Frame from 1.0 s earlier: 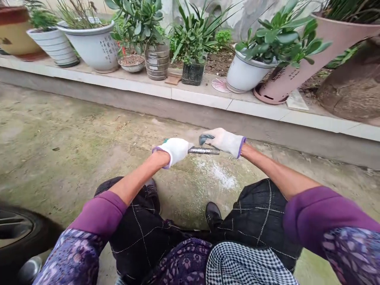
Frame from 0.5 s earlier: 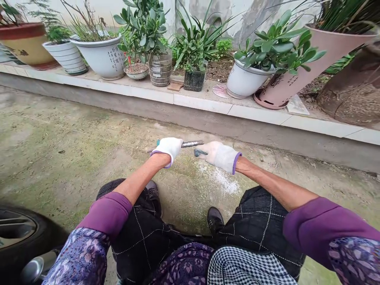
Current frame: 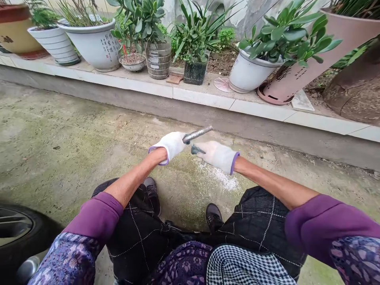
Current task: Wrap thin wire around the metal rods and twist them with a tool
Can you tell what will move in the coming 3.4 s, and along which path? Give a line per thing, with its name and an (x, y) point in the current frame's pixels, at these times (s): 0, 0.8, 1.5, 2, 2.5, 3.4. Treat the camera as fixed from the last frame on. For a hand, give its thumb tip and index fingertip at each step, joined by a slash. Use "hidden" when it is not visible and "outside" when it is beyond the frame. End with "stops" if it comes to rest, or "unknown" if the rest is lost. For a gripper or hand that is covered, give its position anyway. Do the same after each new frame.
long rod wrapped with silvery wire: (186, 139) (185, 140) (185, 147) (184, 152) (182, 135) hidden
second rod with silvery wire wound on it: hidden hidden (212, 163) (211, 168) (209, 170) (213, 178)
right hand: (198, 153)/(195, 155) (193, 152)/(193, 156) (194, 145)/(192, 150) (203, 139)/(202, 142) (187, 153)/(186, 158) (188, 155)/(186, 160)

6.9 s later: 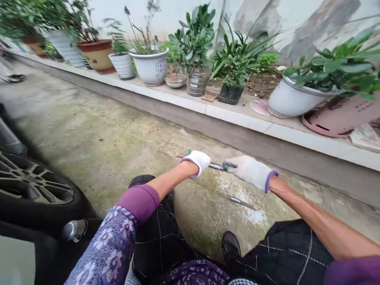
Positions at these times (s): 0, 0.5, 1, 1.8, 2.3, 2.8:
long rod wrapped with silvery wire: (205, 164) (220, 174) (220, 174) (209, 158) (211, 153) (215, 148)
second rod with silvery wire wound on it: (241, 203) (235, 209) (234, 211) (253, 198) (243, 196) (244, 193)
left hand: (204, 165)/(204, 165) (215, 178)/(212, 180) (216, 178)/(213, 177) (207, 161)/(208, 161) (211, 160)/(208, 158) (214, 153)/(211, 155)
right hand: (227, 166)/(227, 171) (233, 181)/(228, 178) (227, 177)/(226, 177) (238, 158)/(236, 160) (228, 165)/(226, 169) (228, 158)/(224, 162)

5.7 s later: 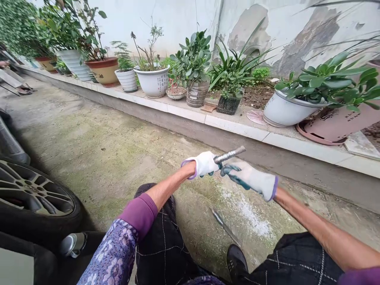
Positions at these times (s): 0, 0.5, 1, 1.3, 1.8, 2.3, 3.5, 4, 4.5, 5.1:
long rod wrapped with silvery wire: (218, 160) (211, 175) (224, 169) (226, 166) (222, 160) (218, 182) (213, 171) (226, 162) (211, 158) (225, 159)
second rod with silvery wire wound on it: (226, 227) (224, 230) (221, 226) (221, 227) (221, 224) (220, 227) (222, 216) (223, 215) (226, 216) (219, 215)
left hand: (217, 169)/(216, 171) (210, 178)/(211, 178) (224, 179)/(223, 180) (233, 180)/(230, 180) (235, 169)/(230, 174) (209, 179)/(211, 180) (212, 176)/(209, 171) (233, 171)/(229, 171) (217, 165)/(220, 160) (226, 163)/(225, 167)
right hand: (225, 174)/(223, 178) (222, 182)/(221, 181) (224, 176)/(222, 173) (225, 170)/(231, 171) (231, 165)/(231, 168) (234, 177)/(231, 180) (239, 167)/(233, 169) (236, 179)/(229, 180) (234, 179)/(226, 180) (237, 175)/(232, 179)

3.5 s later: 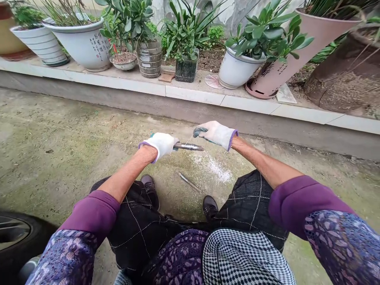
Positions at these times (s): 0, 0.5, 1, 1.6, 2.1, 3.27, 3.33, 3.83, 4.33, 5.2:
long rod wrapped with silvery wire: (177, 145) (184, 134) (172, 133) (183, 130) (186, 152) (175, 146) (177, 148) (169, 145) (180, 140) (182, 157)
second rod with silvery wire wound on it: (190, 183) (190, 182) (191, 183) (188, 183) (186, 186) (197, 177) (197, 175) (196, 174) (193, 173) (186, 179)
left hand: (176, 151)/(174, 146) (191, 140)/(189, 141) (178, 138)/(180, 133) (184, 134)/(185, 139) (188, 158)/(185, 155) (175, 150)/(176, 148) (178, 153)/(178, 150) (168, 147)/(170, 147) (183, 146)/(181, 143) (178, 160)/(180, 161)
right hand: (198, 135)/(194, 139) (197, 147)/(191, 149) (194, 147)/(188, 150) (198, 143)/(194, 148) (200, 138)/(198, 143) (198, 138)/(196, 141) (200, 135)/(197, 138) (189, 150)/(189, 151) (190, 153)/(190, 157) (194, 153)/(193, 156)

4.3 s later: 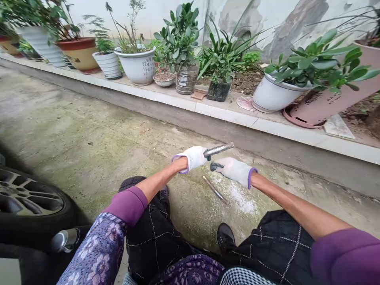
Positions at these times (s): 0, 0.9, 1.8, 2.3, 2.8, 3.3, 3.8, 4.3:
long rod wrapped with silvery wire: (205, 154) (205, 171) (206, 154) (213, 167) (200, 150) (198, 160) (201, 146) (203, 165)
second rod with silvery wire wound on it: (215, 189) (206, 194) (204, 192) (196, 183) (207, 186) (206, 188) (213, 188) (215, 185)
left hand: (208, 160)/(205, 157) (200, 173)/(202, 174) (207, 163)/(209, 163) (211, 174)/(212, 174) (201, 157)/(199, 155) (198, 164)/(197, 163) (203, 158)/(201, 154) (202, 169)/(200, 168)
right hand: (214, 168)/(213, 172) (218, 169)/(217, 172) (217, 166)/(215, 171) (226, 155)/(222, 158) (217, 164)/(212, 168) (225, 159)/(219, 162) (213, 167)/(210, 169) (222, 158)/(219, 161)

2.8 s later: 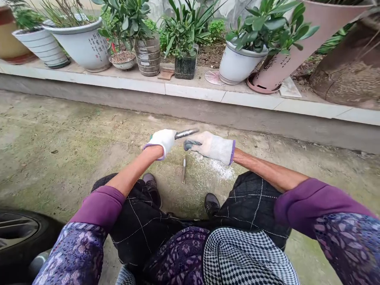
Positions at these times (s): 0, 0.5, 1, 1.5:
long rod wrapped with silvery wire: (174, 136) (175, 146) (174, 132) (179, 150)
second rod with silvery wire wound on it: (184, 169) (186, 171) (192, 170) (194, 166)
left hand: (177, 143)/(175, 142) (175, 150)/(174, 150) (178, 143)/(176, 140) (179, 155)/(178, 154)
right hand: (190, 147)/(187, 151) (198, 139)/(194, 144) (188, 150)/(187, 152) (196, 140)/(194, 143)

